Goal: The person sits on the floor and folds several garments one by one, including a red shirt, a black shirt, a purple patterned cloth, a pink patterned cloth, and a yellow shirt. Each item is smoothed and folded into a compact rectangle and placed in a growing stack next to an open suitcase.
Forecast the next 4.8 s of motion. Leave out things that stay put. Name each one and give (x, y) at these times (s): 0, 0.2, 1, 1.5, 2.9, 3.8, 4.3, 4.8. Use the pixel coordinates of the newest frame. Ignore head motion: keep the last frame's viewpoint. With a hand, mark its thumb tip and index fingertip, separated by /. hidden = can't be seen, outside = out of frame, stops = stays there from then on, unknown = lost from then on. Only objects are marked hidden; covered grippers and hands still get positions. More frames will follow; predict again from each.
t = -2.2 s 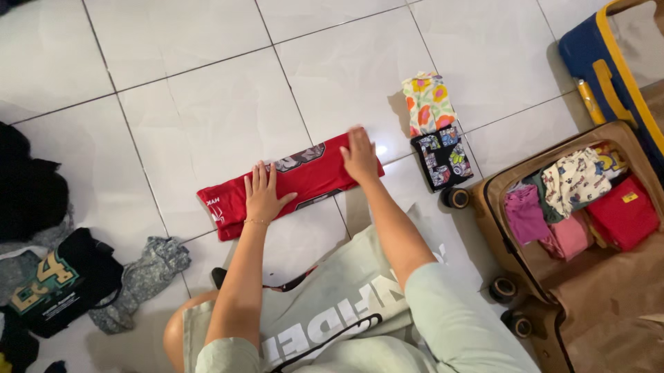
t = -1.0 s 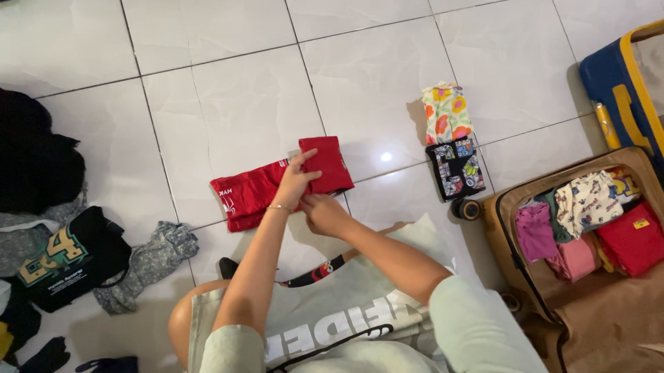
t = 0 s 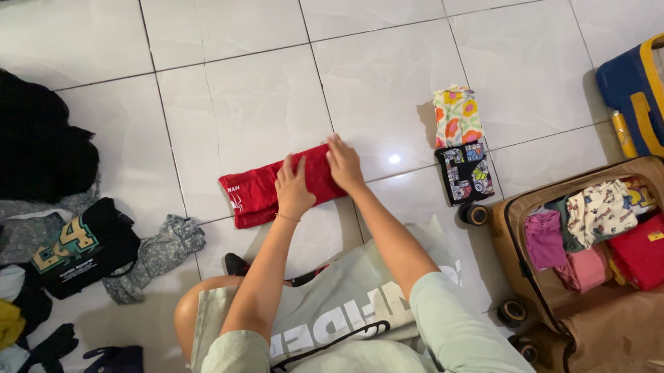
red shirt: (282, 184) (283, 188) (326, 170) (302, 176) (368, 191) (450, 173) (460, 175) (472, 173)
left hand: (306, 194)/(301, 160) (322, 197)/(304, 159) (304, 168)/(296, 151) (304, 187)/(289, 151) (331, 180)/(345, 169) (367, 201)/(363, 193) (358, 205)/(356, 198) (290, 205)/(290, 191)
right hand: (327, 152)/(328, 135) (327, 151)/(329, 146) (361, 147)/(371, 144) (310, 164)/(311, 150) (382, 178)/(408, 155) (463, 163)/(460, 146) (433, 176)/(457, 154) (406, 169)/(435, 138)

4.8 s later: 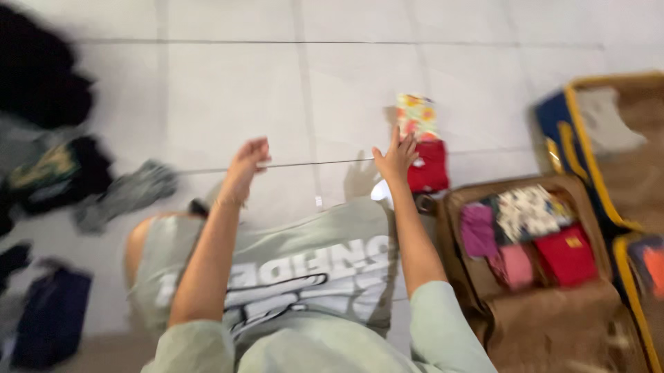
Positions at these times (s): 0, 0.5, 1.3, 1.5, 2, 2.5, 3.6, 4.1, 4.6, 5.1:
black shirt with white stripes: (57, 174) (66, 166) (74, 150) (75, 120) (265, 130) (300, 155) (323, 137) (300, 127) (295, 133) (311, 171)
left hand: (265, 148)/(268, 140) (89, 172)/(74, 162) (5, 122)/(7, 121) (25, 82)/(21, 82) (193, 99)/(196, 101) (261, 150)/(257, 141) (290, 133)/(290, 121) (278, 125)/(280, 124) (269, 137)/(228, 107) (289, 157)/(284, 149)
right hand: (373, 150)/(398, 124) (234, 160)/(235, 144) (242, 164)/(245, 155) (220, 162)/(225, 144) (322, 133)/(324, 128) (342, 158)/(368, 149) (380, 109)/(380, 107) (322, 110)/(328, 77) (317, 144)/(320, 135) (324, 152)/(336, 143)

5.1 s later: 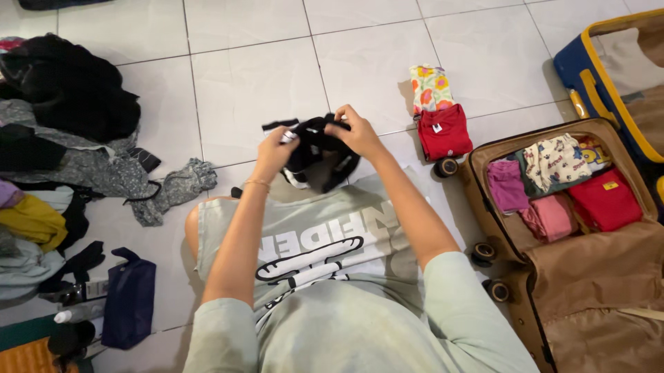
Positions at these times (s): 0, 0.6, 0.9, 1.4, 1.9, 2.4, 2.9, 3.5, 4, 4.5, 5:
black shirt with white stripes: (320, 152) (312, 157) (290, 90) (297, 82) (309, 118) stops
left hand: (296, 140)/(291, 134) (246, 171)/(250, 153) (197, 51)/(192, 32) (255, 148)/(254, 134) (273, 149)/(267, 125) (269, 157)/(261, 140) (260, 180)/(265, 175) (247, 134)/(254, 137) (255, 164)/(259, 148) (256, 166)/(258, 138) (265, 143)/(272, 125)
right hand: (327, 128)/(337, 119) (389, 137)/(381, 134) (379, 48)/(371, 36) (363, 120)/(356, 116) (347, 152)/(344, 128) (343, 157)/(337, 137) (364, 153)/(359, 151) (383, 116)/(383, 119) (377, 149)/(370, 135) (382, 156)/(373, 136) (367, 134)/(359, 122)

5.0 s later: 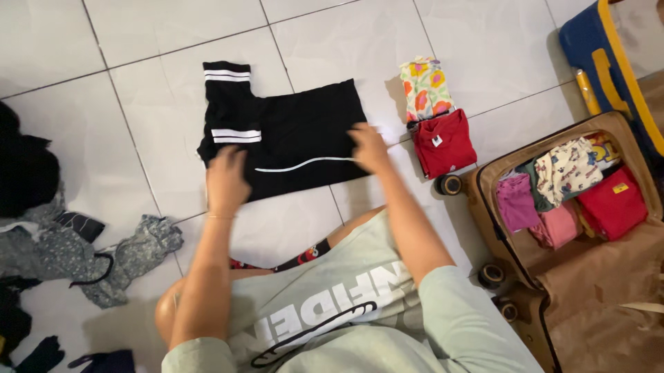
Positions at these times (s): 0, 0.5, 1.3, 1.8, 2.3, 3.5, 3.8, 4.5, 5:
black shirt with white stripes: (288, 140) (288, 138) (293, 132) (290, 132) (292, 131) (290, 153) stops
left hand: (237, 174)/(242, 151) (259, 193)/(235, 155) (215, 147)/(200, 159) (238, 164)/(235, 152) (233, 181)/(215, 150) (260, 165)/(224, 132) (219, 119)/(202, 117) (202, 159)/(196, 154) (222, 193)/(216, 186)
right hand: (361, 145)/(350, 131) (331, 152)/(336, 129) (266, 173)/(259, 169) (261, 152)/(263, 160) (264, 174)/(259, 158) (334, 113)/(339, 93) (340, 95)/(329, 78) (363, 109)/(356, 108) (362, 139)/(358, 134)

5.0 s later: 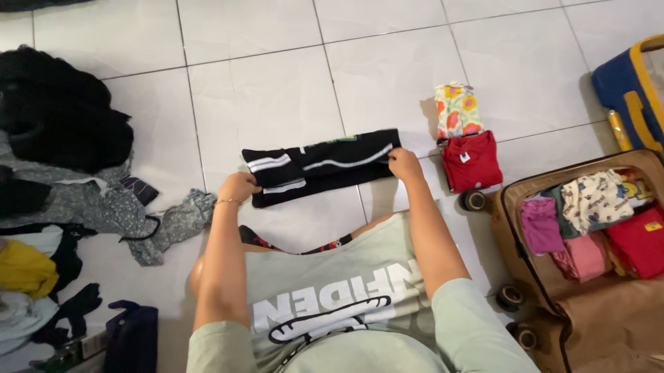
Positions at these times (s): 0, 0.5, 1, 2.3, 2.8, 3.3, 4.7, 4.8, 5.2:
black shirt with white stripes: (324, 166) (332, 169) (331, 168) (324, 172) (319, 180) (320, 179) (295, 176) stops
left hand: (260, 191)/(255, 185) (266, 177)/(260, 165) (264, 182)/(275, 167) (324, 184)/(315, 157) (338, 181)/(329, 157) (346, 192)/(329, 155) (300, 152)/(311, 151) (314, 157)/(310, 153) (321, 184)/(317, 161)
right hand: (392, 158)/(389, 154) (294, 170)/(291, 162) (304, 182)/(299, 163) (392, 153)/(398, 153) (383, 147)/(387, 142) (388, 174)/(378, 148) (341, 162)/(348, 153) (324, 177)/(331, 162) (340, 161)/(343, 142)

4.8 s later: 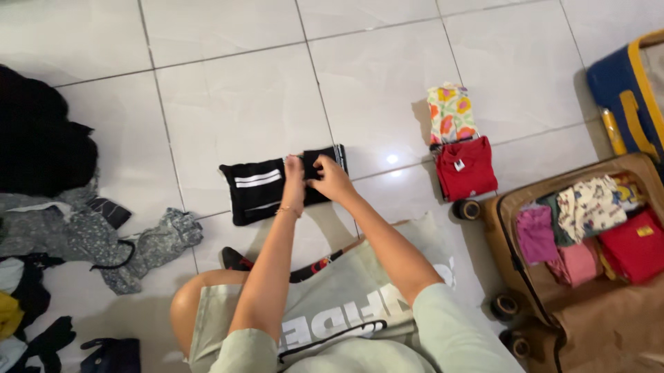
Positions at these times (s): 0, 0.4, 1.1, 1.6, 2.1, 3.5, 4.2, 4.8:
black shirt with white stripes: (282, 184) (281, 184) (280, 186) (327, 165) (310, 171) (458, 176) (467, 172) (467, 174)
left hand: (298, 160)/(294, 155) (307, 188)/(302, 163) (313, 176)/(301, 158) (280, 150)/(291, 144) (308, 179)/(301, 150) (412, 187)/(405, 161) (387, 198)/(381, 185) (370, 198)/(365, 187)
right hand: (310, 182)/(317, 166) (326, 163)/(329, 143) (317, 172)/(319, 152) (368, 144)/(378, 139) (319, 155)/(319, 138) (465, 179)/(474, 147) (473, 173)/(486, 147) (438, 162)/(455, 146)

